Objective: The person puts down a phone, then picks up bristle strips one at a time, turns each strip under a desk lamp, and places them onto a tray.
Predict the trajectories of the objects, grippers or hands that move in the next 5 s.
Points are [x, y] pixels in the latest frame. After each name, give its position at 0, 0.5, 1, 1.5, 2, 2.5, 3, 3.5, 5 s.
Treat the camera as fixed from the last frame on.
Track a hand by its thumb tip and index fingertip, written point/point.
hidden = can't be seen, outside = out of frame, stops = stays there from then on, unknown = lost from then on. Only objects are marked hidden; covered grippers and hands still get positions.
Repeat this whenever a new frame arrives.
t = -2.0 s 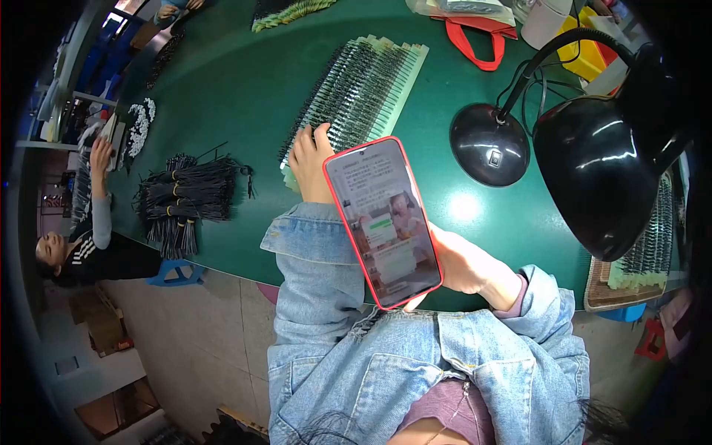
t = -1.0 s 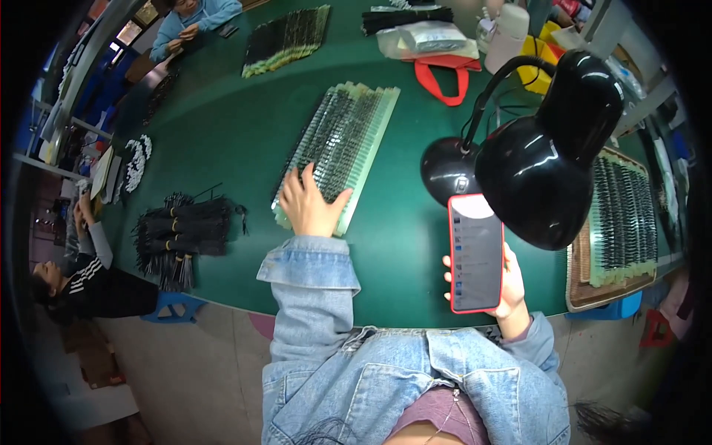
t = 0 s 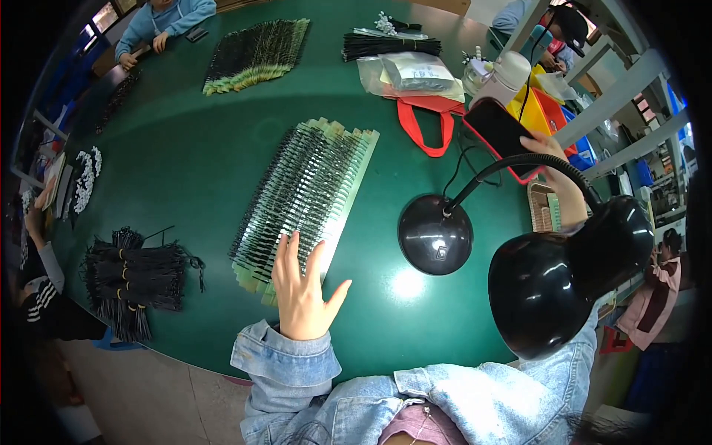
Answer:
smartphone in red case: [504, 138] [488, 96] [576, 196] [437, 77] [436, 84] stops
right hand: [528, 139]/[523, 133] [506, 87]/[501, 77] [601, 184]/[588, 173] [452, 84]/[446, 77] [548, 243]/[546, 222] unknown

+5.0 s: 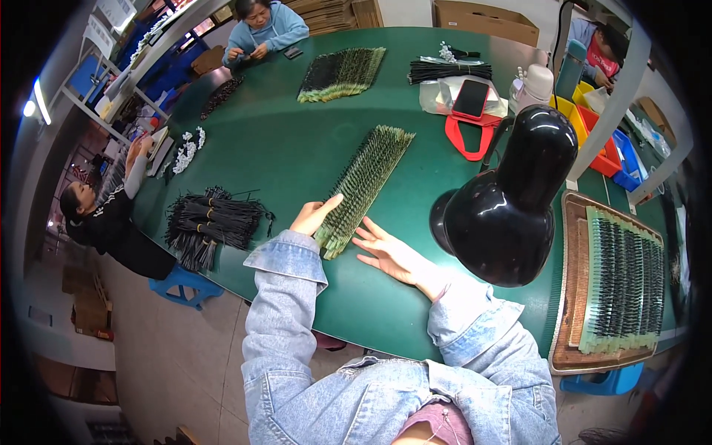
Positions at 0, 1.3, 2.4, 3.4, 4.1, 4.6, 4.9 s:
stack of green bristle strips: [365, 187] [326, 252] [329, 262] [313, 161] [312, 150] [315, 140] [308, 156]
small looped black cord: [269, 220] [269, 220] [269, 220] [269, 220] [269, 220] [269, 220] [278, 235]
left hand: [339, 196]/[340, 203] [306, 293]/[278, 259] [320, 291]/[294, 268] [320, 188]/[289, 179] [325, 173]/[292, 169] [328, 163]/[297, 159] [277, 183]/[269, 177]
right hand: [367, 243]/[365, 222] [363, 249]/[347, 209] [381, 201]/[379, 201] [356, 300]/[345, 291] unknown

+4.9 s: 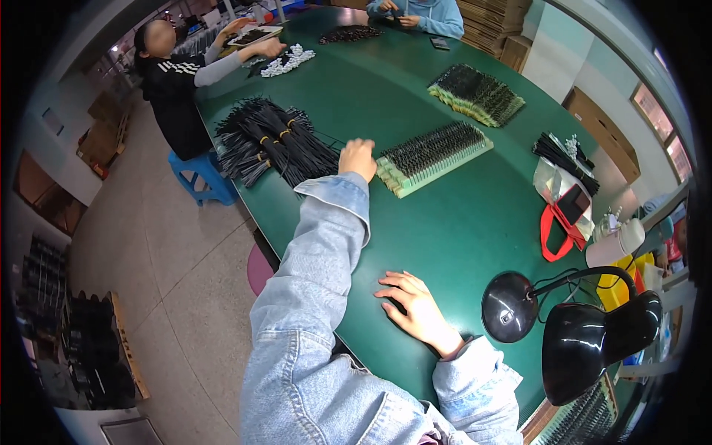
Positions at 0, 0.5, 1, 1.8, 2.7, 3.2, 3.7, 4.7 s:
small looped black cord: [353, 202] [351, 250] [386, 292] hidden [347, 134] stops
left hand: [370, 153]/[365, 141] [368, 243]/[374, 247] [393, 264]/[410, 265] [292, 193]/[299, 185] [331, 205]/[332, 199] [342, 146]/[338, 139] [299, 141]/[271, 125] [308, 155]/[271, 132]
right hand: [388, 308]/[382, 296] [392, 304]/[388, 290] [389, 303]/[384, 297] [395, 292]/[393, 293] [390, 299]/[388, 298] [401, 298]/[398, 297] [406, 299]/[403, 298] [363, 361]/[353, 346]

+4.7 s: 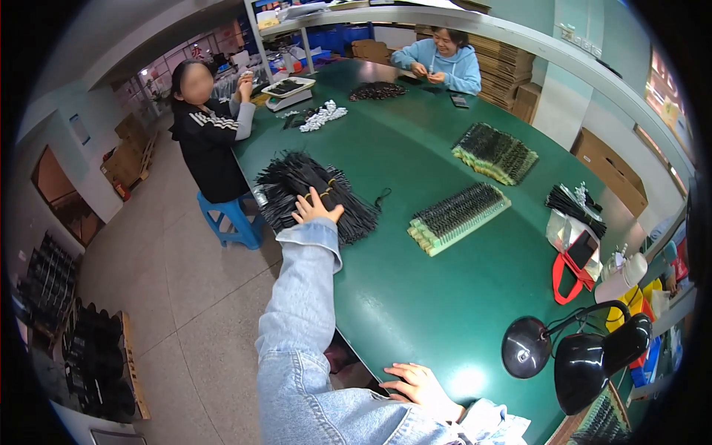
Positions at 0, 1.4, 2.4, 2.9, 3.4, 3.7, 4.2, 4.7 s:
small looped black cord: [383, 197] [383, 197] [394, 189] [391, 255] hidden hidden hidden hidden
pile of bundled black cords: [314, 196] [306, 165] stops
left hand: [342, 210]/[308, 186] [318, 170]/[298, 157] [388, 205]/[395, 194] [383, 270]/[395, 252] [368, 194]/[365, 187] [379, 176]/[379, 169] [380, 214]/[378, 205] [378, 191]/[370, 174]
right hand: [393, 399]/[385, 386] [436, 434]/[447, 414] [431, 431]/[436, 408] [437, 427]/[440, 408] [444, 424]/[451, 398] [462, 416]/[438, 407] [432, 428]/[436, 406] [426, 428]/[433, 406]

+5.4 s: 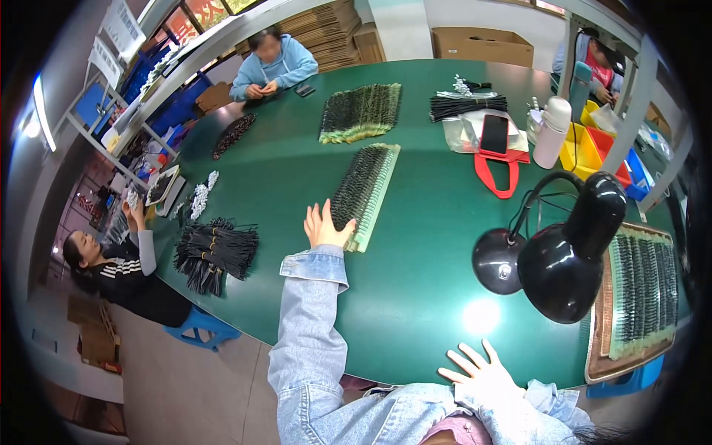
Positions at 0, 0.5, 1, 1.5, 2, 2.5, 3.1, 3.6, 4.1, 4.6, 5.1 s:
stack of green bristle strips: [363, 195] [357, 193] [316, 196] [331, 202] stops
single green bristle strip: hidden hidden hidden [623, 289] [612, 289] [608, 285] [507, 332] [472, 303] [493, 296] [492, 310] [502, 312]
left hand: [353, 221]/[330, 203] [411, 194]/[396, 176] [356, 193]/[349, 181] [408, 253]/[412, 248] [453, 322]/[461, 315] [470, 331]/[475, 319] [441, 316]/[446, 293] [392, 298]/[394, 297] [380, 268]/[396, 272] [352, 278]/[373, 279] [399, 300]/[407, 302]
right hand: [456, 390]/[442, 371] [459, 391]/[443, 370] [447, 388]/[436, 363] [593, 352]/[605, 338] [606, 345]/[618, 343] [618, 348]/[612, 349] [561, 365]/[562, 361] [545, 296]/[539, 290] [567, 296]/[559, 288] [556, 318]/[551, 321] [572, 300]/[567, 287]

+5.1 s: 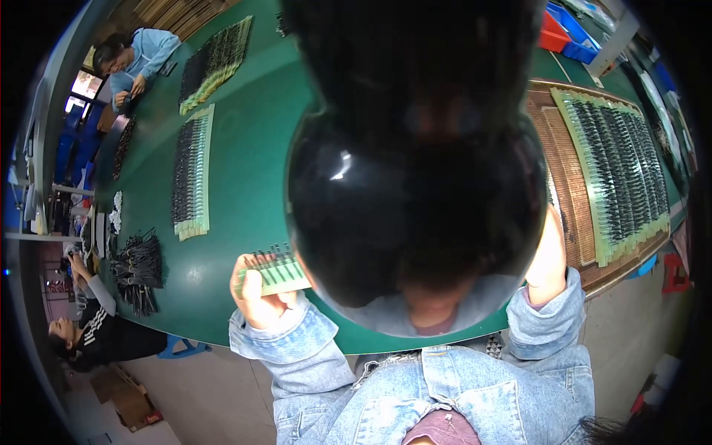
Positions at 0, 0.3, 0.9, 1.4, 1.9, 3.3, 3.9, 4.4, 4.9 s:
single green bristle strip: [395, 250] [420, 248] [427, 248] [426, 248] [419, 248] [408, 241] [412, 265] [197, 165] [207, 156]
left hand: [244, 271]/[266, 266] [296, 273]/[310, 279] [313, 271]/[323, 274] [304, 271]/[305, 250] [271, 259]/[271, 231] [265, 264]/[275, 248] [338, 300]/[345, 292] [213, 216]/[219, 215] [205, 201]/[187, 199]
right hand: [521, 202]/[509, 183] [548, 204]/[560, 172] [571, 187]/[564, 163] [581, 186]/[569, 166] [577, 198]/[557, 172] [558, 196]/[530, 190] [550, 196]/[536, 188] [531, 190]/[515, 200] [510, 229]/[501, 221]

